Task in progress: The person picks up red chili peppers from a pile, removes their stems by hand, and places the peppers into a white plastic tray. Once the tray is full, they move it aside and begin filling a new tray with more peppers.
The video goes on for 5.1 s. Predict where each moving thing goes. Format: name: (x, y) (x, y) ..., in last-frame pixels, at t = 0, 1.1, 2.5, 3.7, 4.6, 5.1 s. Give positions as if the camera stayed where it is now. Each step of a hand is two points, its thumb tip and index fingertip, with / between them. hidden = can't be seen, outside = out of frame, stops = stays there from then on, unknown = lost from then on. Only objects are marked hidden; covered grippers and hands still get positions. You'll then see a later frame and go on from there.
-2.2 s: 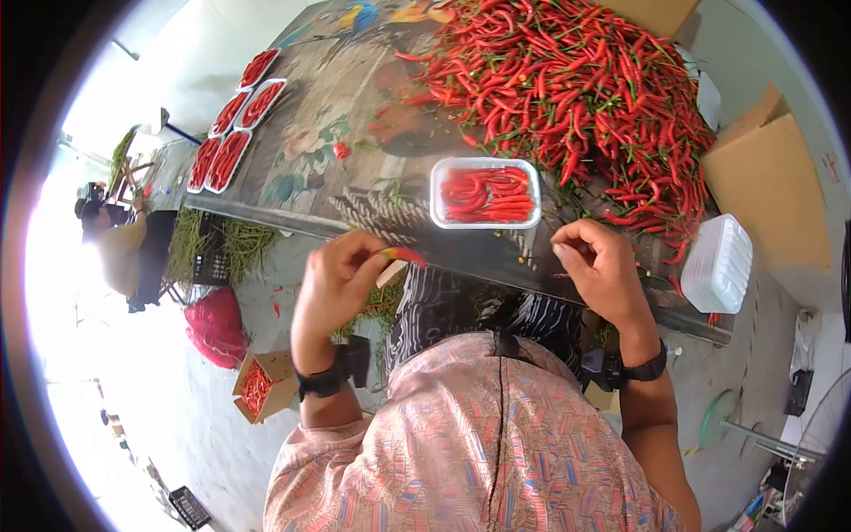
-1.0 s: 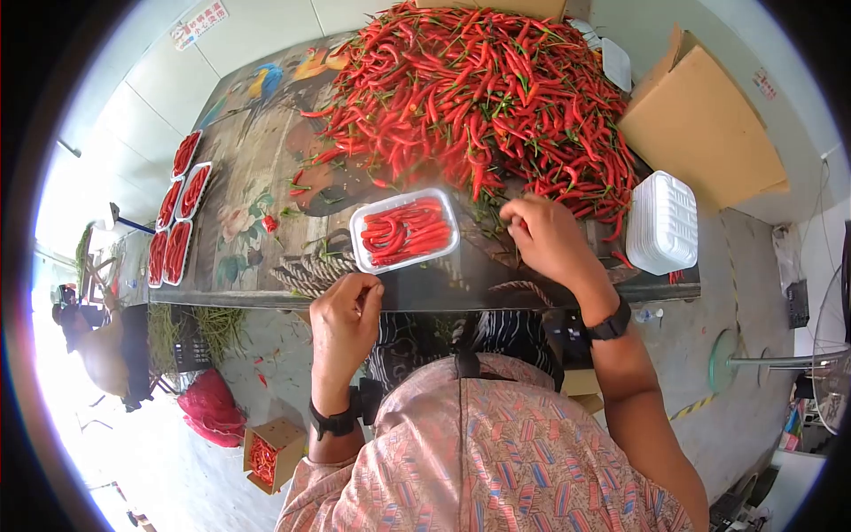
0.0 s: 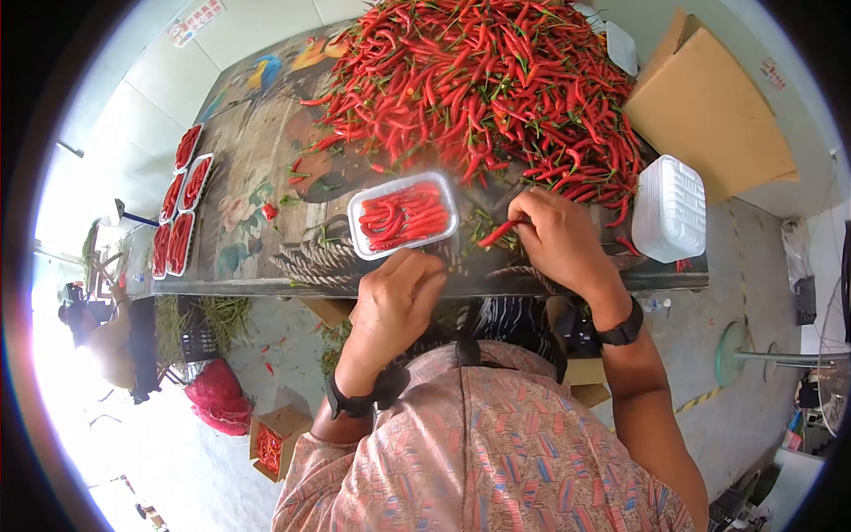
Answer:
red chili pepper: (497, 234) (371, 228) hidden hidden hidden hidden
curved red chili pepper: hidden hidden (548, 164) (454, 197) (411, 175) (410, 194)
left hand: (437, 277)/(435, 268) (365, 240)/(364, 226) (391, 229)/(387, 222) (410, 254)/(410, 249) (377, 220)/(375, 214) (385, 220)/(383, 211)
right hand: (522, 222)/(521, 215) (468, 251)/(468, 249) (561, 165)/(568, 162) (465, 204)/(468, 198) (428, 171)/(426, 162) (425, 188)/(428, 185)

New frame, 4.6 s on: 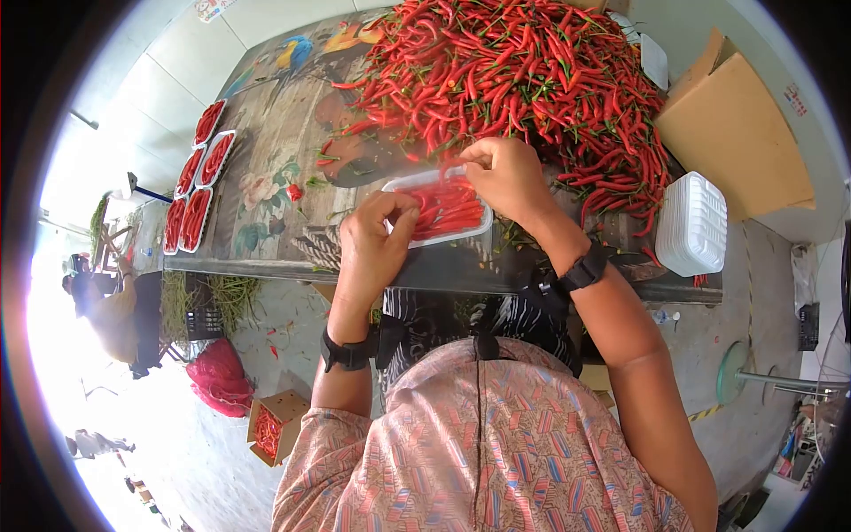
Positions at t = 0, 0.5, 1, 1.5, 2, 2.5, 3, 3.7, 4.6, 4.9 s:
curved red chili pepper: (449, 168) (446, 186) hidden hidden hidden hidden hidden hidden hidden hidden
red chili pepper: hidden hidden hidden hidden (578, 214) (576, 208) (452, 175) (440, 184) hidden hidden
left hand: (413, 210)/(411, 203) (420, 211)/(419, 201) (437, 213)/(436, 197) (434, 208)/(433, 195) (447, 231)/(444, 221) (445, 243)/(443, 232) (418, 233)/(417, 222) (417, 212)/(415, 196) (422, 194)/(420, 185) (407, 189)/(406, 188)
right hand: (467, 165)/(465, 156) (462, 182)/(465, 179) (469, 186)/(469, 184) (484, 182)/(480, 176) (598, 204)/(590, 194) (593, 207)/(590, 207) (464, 172)/(465, 168) (464, 180)/(463, 175) (474, 180)/(467, 178) (469, 175)/(461, 173)

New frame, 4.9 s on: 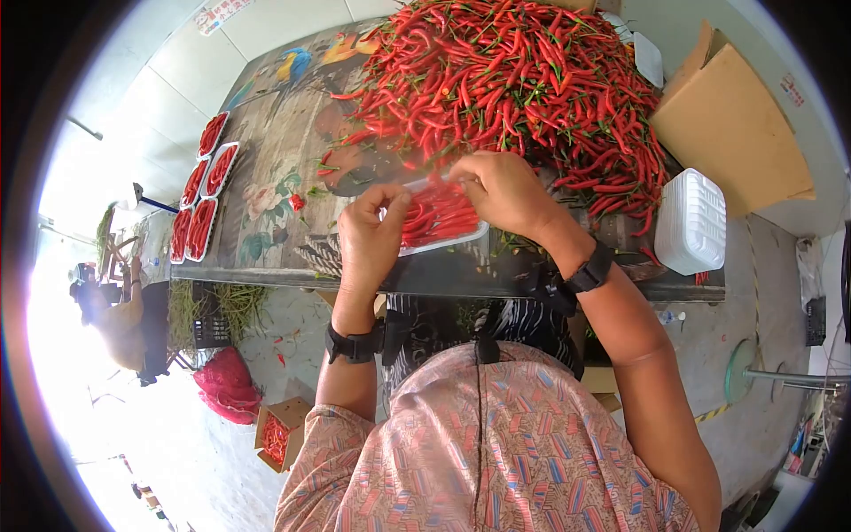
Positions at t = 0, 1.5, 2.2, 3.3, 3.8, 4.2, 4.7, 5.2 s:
red chili pepper: hidden hidden hidden hidden hidden hidden (596, 192) (545, 199)
left hand: (403, 197)/(403, 196) (423, 202)/(419, 195) (451, 214)/(448, 207) (433, 190)/(433, 177) (422, 193)/(424, 184) (413, 198)/(416, 190) (411, 211)/(405, 195) (495, 230)/(503, 216)
right hand: (463, 181)/(456, 179) (468, 194)/(478, 191) (483, 212)/(488, 207) (464, 189)/(466, 186) (467, 189)/(472, 183) (499, 182)/(501, 181) (606, 196)/(604, 186) (537, 227)/(547, 217)

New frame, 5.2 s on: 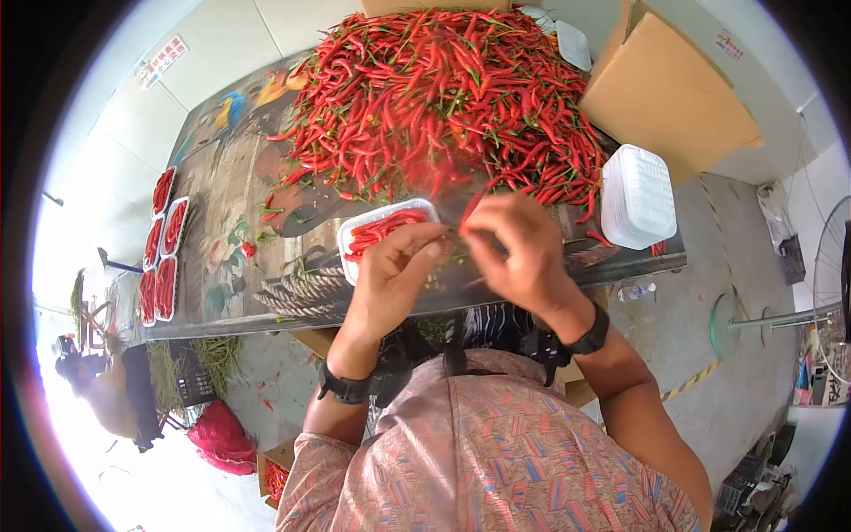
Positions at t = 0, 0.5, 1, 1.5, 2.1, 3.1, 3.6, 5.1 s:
red chili pepper: (471, 207) (368, 221) (369, 215) (368, 218) hidden hidden hidden hidden
red chili pepper: hidden hidden hidden hidden hidden hidden (499, 195) (411, 269)
left hand: (431, 246)/(437, 231) (356, 233)/(360, 217) (347, 224)/(356, 214) (346, 224)/(354, 215) (346, 223)/(358, 214) (339, 228)/(344, 220) (403, 256)/(403, 246) (408, 276)/(404, 268)
right hand: (469, 235)/(474, 224) (450, 254)/(447, 246) (455, 246)/(454, 239) (454, 244)/(453, 236) (419, 234)/(412, 212) (458, 206)/(446, 192) (518, 198)/(518, 190) (438, 279)/(434, 266)

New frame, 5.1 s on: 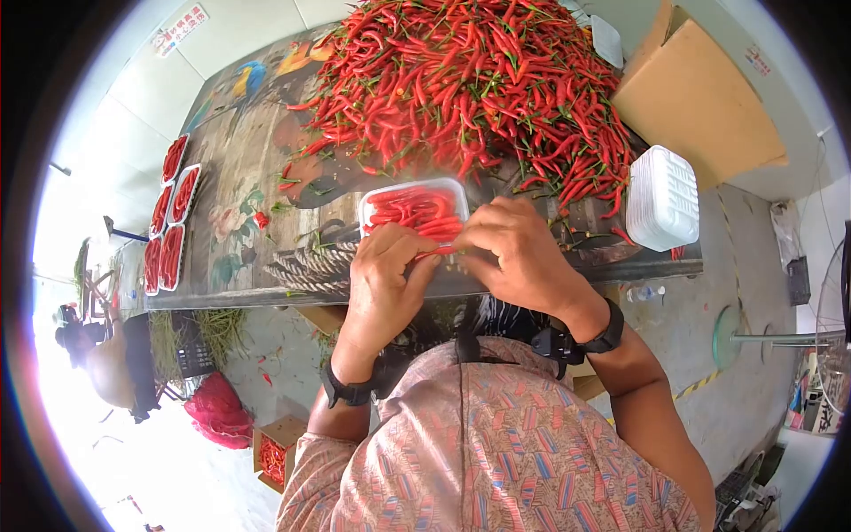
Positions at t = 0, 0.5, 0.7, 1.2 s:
red chili pepper: (437, 250) (408, 213) (398, 216) (398, 215)
left hand: (433, 257)/(430, 248) (395, 230)/(386, 211) (393, 221)/(391, 213) (379, 209)/(372, 206)
right hand: (465, 262)/(462, 249) (434, 219)/(436, 209) (406, 232)/(410, 223) (452, 220)/(453, 212)

